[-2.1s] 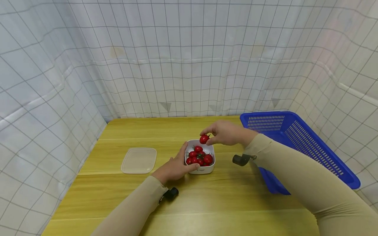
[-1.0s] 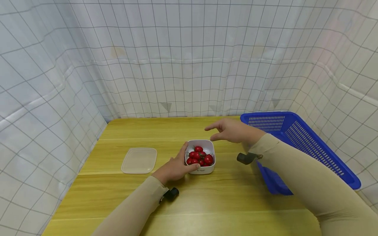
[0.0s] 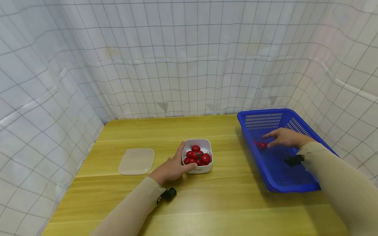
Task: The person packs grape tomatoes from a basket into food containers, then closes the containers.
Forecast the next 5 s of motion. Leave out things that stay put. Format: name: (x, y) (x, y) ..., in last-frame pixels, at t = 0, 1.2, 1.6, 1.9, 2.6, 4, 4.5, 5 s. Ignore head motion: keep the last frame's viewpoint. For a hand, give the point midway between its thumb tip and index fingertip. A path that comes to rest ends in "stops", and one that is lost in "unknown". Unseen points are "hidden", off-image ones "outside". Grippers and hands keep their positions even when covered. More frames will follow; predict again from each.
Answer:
red grape tomato: (263, 146) (264, 146) (263, 146) (263, 145) (263, 145) (261, 124) (213, 132) (202, 144)
right hand: (258, 143) (256, 147) (257, 147) (256, 147) (256, 147) (251, 127) (205, 135) (193, 141)

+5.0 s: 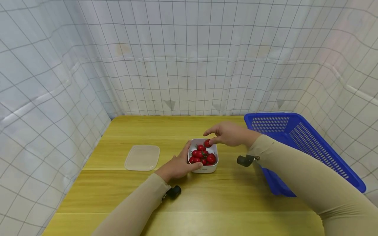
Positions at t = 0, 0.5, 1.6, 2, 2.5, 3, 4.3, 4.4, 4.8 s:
right hand: (200, 140) (210, 131) (256, 147) stops

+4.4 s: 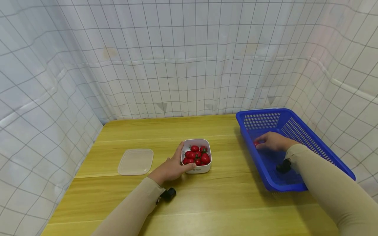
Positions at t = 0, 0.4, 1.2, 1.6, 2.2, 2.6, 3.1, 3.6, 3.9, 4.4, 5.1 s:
red grape tomato: (256, 144) (256, 144) (256, 143) (256, 143) (259, 140) (257, 125) (224, 126) (198, 137) (191, 141) (189, 144) (188, 147)
right hand: (249, 145) (249, 145) (249, 145) (249, 146) (252, 142) (249, 128) (216, 129) (191, 140) (184, 143) (182, 144) (197, 128)

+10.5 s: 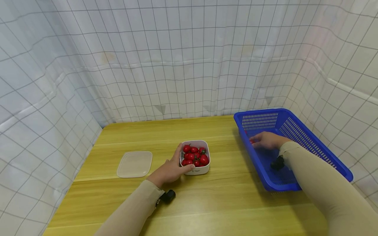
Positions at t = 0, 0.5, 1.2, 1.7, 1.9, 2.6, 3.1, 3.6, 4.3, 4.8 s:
red grape tomato: (252, 141) (252, 141) (253, 140) (254, 141) (255, 137) (231, 121) (206, 137) (202, 139) (202, 152) (202, 152)
right hand: (244, 143) (244, 143) (245, 143) (247, 144) (247, 140) (223, 123) (197, 139) (193, 141) (220, 117) (238, 129)

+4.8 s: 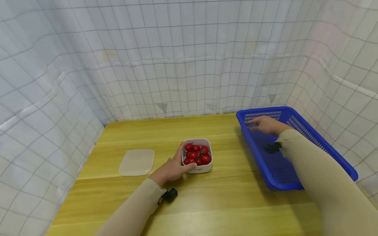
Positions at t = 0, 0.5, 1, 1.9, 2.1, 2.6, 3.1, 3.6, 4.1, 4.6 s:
right hand: (240, 128) (242, 132) stops

